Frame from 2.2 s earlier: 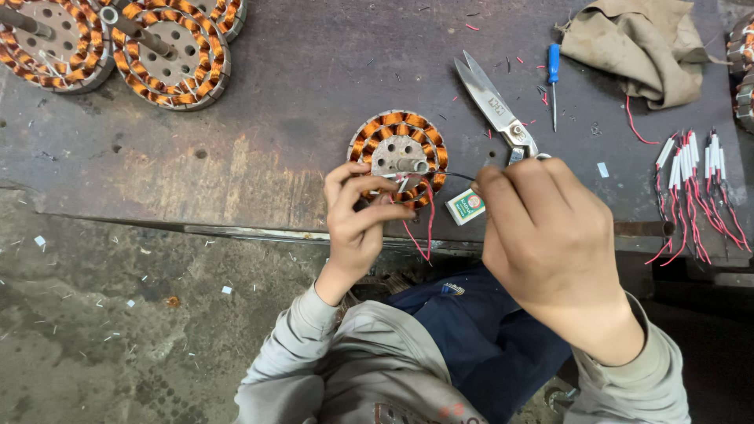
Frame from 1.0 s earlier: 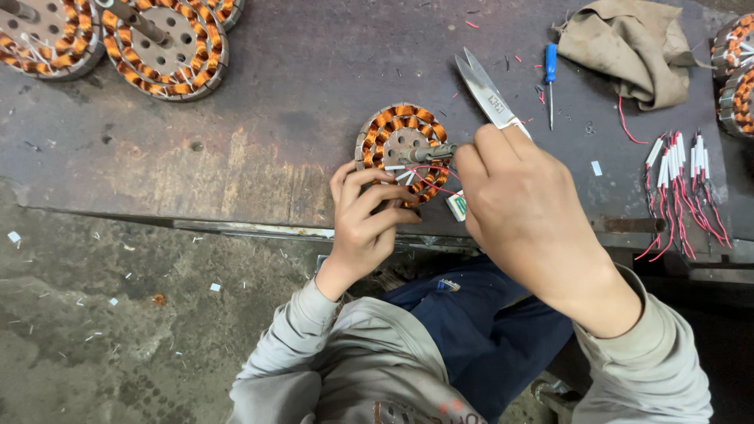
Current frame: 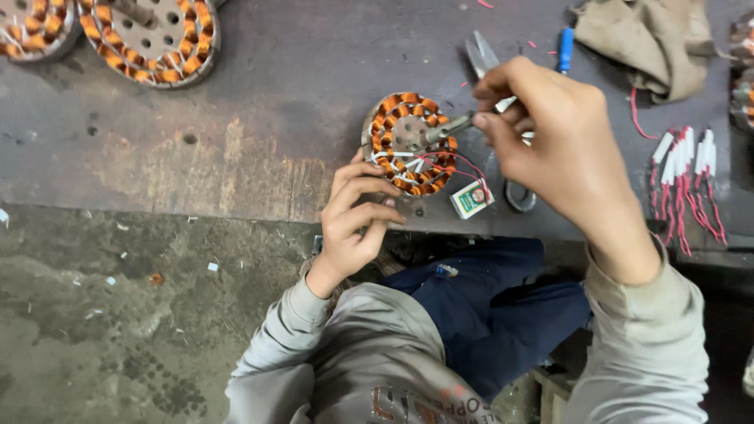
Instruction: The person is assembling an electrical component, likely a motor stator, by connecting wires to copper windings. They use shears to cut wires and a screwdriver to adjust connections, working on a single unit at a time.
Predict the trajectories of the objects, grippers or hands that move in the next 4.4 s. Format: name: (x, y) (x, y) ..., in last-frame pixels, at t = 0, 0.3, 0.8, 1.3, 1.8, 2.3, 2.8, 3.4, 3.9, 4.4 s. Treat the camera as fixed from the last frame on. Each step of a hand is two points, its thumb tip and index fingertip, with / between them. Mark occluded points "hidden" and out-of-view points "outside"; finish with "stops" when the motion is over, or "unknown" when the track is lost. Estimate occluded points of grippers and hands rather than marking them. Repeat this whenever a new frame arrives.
copper-wound stator with shaft and red leads: (410, 143) (410, 150) (411, 150) (404, 147) (402, 163) (388, 158) (397, 169) stops
short black wire: (481, 112) (476, 165) (472, 151) (465, 116) hidden hidden hidden (444, 128) (448, 117) (452, 120)
left hand: (387, 208)/(397, 215) (385, 221)/(393, 228) (379, 224)/(389, 227) (377, 222)/(384, 225) (381, 228)/(388, 228) (577, 202)/(603, 124) (360, 180)/(338, 148) (365, 204)/(341, 156) (378, 209)/(348, 166) (382, 211)/(349, 166)
right hand: (485, 122)/(493, 95) (474, 123)/(481, 98) (468, 116)/(478, 88) (482, 116)/(485, 89) (482, 129)/(469, 103) (458, 131)/(436, 89) (474, 138)/(457, 123) (459, 135)/(465, 119) (475, 118)/(476, 117) (489, 125)/(475, 119)

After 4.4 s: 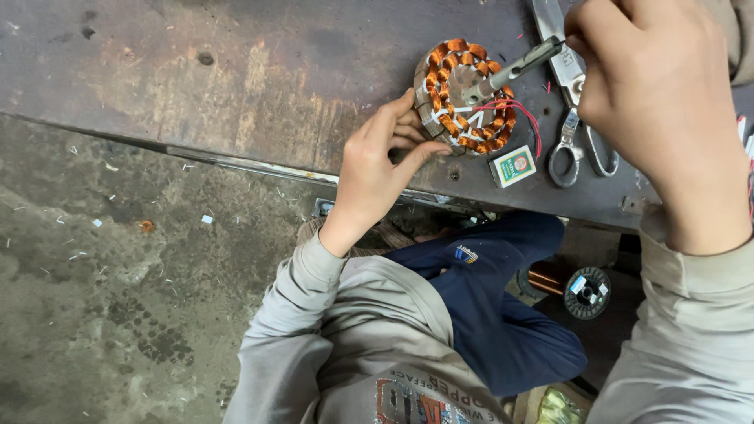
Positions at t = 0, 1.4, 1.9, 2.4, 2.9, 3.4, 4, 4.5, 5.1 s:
copper-wound stator with shaft and red leads: (465, 95) (488, 68) (488, 66) (500, 58) (505, 60) (511, 53) stops
short black wire: (561, 42) (612, 20) (613, 9) (620, 18) (656, 26) (624, 14) (643, 11) (630, 9) outside
left hand: (442, 147)/(415, 90) (473, 115)/(449, 47) (476, 121)/(448, 53) (487, 125)/(471, 44) (480, 122)/(470, 44) (475, 114)/(468, 37) (474, 113)/(465, 38) (472, 111)/(464, 35) (467, 106)/(454, 29)
right hand: (605, 53)/(595, 42) (613, 28)/(627, 28) (622, 20)/(632, 30) (625, 18)/(636, 14) (626, 17)/(640, 10) (625, 17)/(632, 23) (619, 16)/(632, 9) (633, 22)/(651, 7) (668, 9)/outside

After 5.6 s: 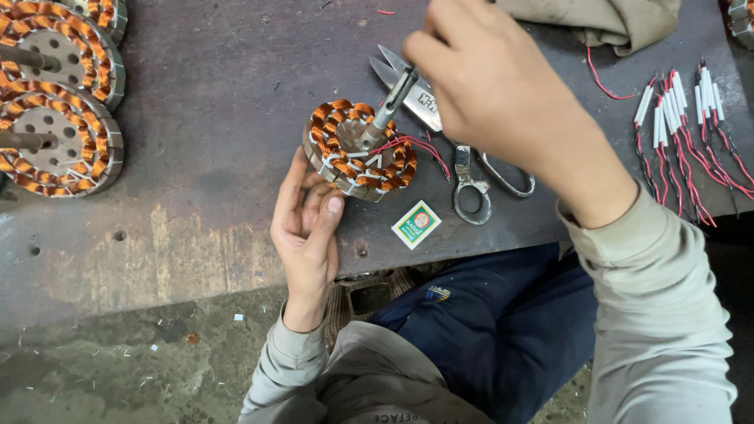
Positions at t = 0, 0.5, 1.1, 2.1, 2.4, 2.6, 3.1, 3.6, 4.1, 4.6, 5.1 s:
short black wire: hidden hidden (465, 187) (494, 68) (481, 81) (456, 98) (398, 104) (390, 112) (378, 87) (380, 86) (372, 100)
left hand: (337, 203)/(301, 153) (331, 192)/(293, 154) (368, 206)/(356, 202) (341, 201)/(348, 221) (334, 198)/(341, 216) (335, 197)/(340, 214) (337, 198)/(340, 213) (330, 196)/(326, 195) stops
right hand: (433, 70)/(427, 61) (543, 117)/(550, 119) (448, 186)/(453, 180) (557, 96)/(552, 89) (538, 105)/(534, 95) (499, 111)/(499, 105) (438, 123)/(423, 100) (421, 117)/(418, 106) (406, 69)/(414, 64) (412, 82)/(417, 78) (397, 105)/(384, 92)

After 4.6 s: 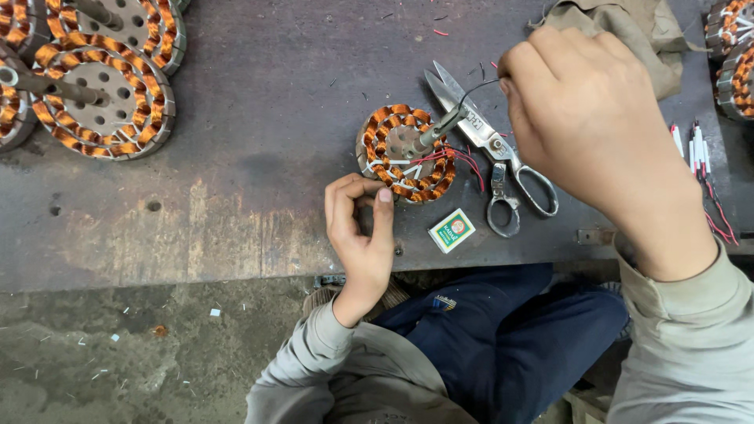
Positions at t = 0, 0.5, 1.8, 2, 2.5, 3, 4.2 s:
short black wire: (479, 86) (472, 97) hidden hidden (559, 117) (516, 88) (500, 87)
left hand: (386, 192)/(378, 189) (383, 191)/(376, 188) (343, 202)/(351, 226) (335, 198)/(343, 218) (355, 204)/(365, 215) stops
right hand: (511, 86)/(520, 83) (493, 106)/(489, 91) (450, 263)/(446, 260) (549, 209)/(558, 197) (610, 132)/(578, 120) (597, 102)/(559, 88) (536, 96)/(529, 86)

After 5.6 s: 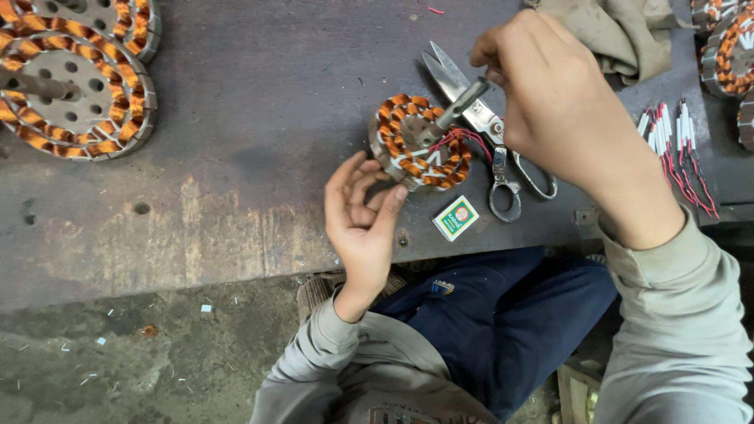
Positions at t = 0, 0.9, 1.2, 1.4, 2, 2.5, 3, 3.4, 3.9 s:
short black wire: (488, 73) (486, 73) (477, 59) (477, 59) (486, 59) (491, 66) (476, 64) (481, 68) (502, 64)
right hand: (513, 75)/(488, 57) (508, 60)/(513, 37) (498, 60)/(495, 44) (502, 60)/(494, 42) (499, 67)/(500, 42) (493, 71)/(508, 53) (492, 56)/(498, 51) (504, 70)/(500, 47) (513, 60)/(517, 48)

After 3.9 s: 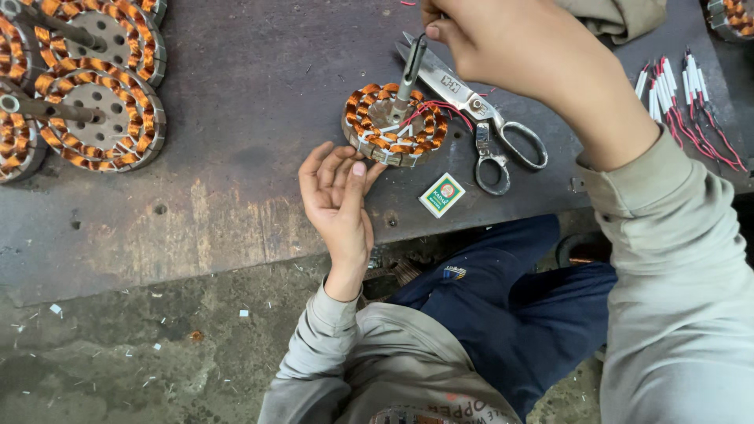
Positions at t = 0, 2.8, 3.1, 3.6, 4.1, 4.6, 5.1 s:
copper-wound stator with shaft and red leads: (395, 122) (374, 132) (362, 129) (358, 128) (363, 128) (360, 128) (365, 120)
short black wire: (423, 35) hidden (425, 25) (415, 25) (422, 27) (410, 33) (393, 41)
left hand: (357, 169)/(329, 144) (356, 176)/(331, 156) (346, 166)/(321, 145) (340, 165)/(318, 145) (344, 163)/(323, 144) stops

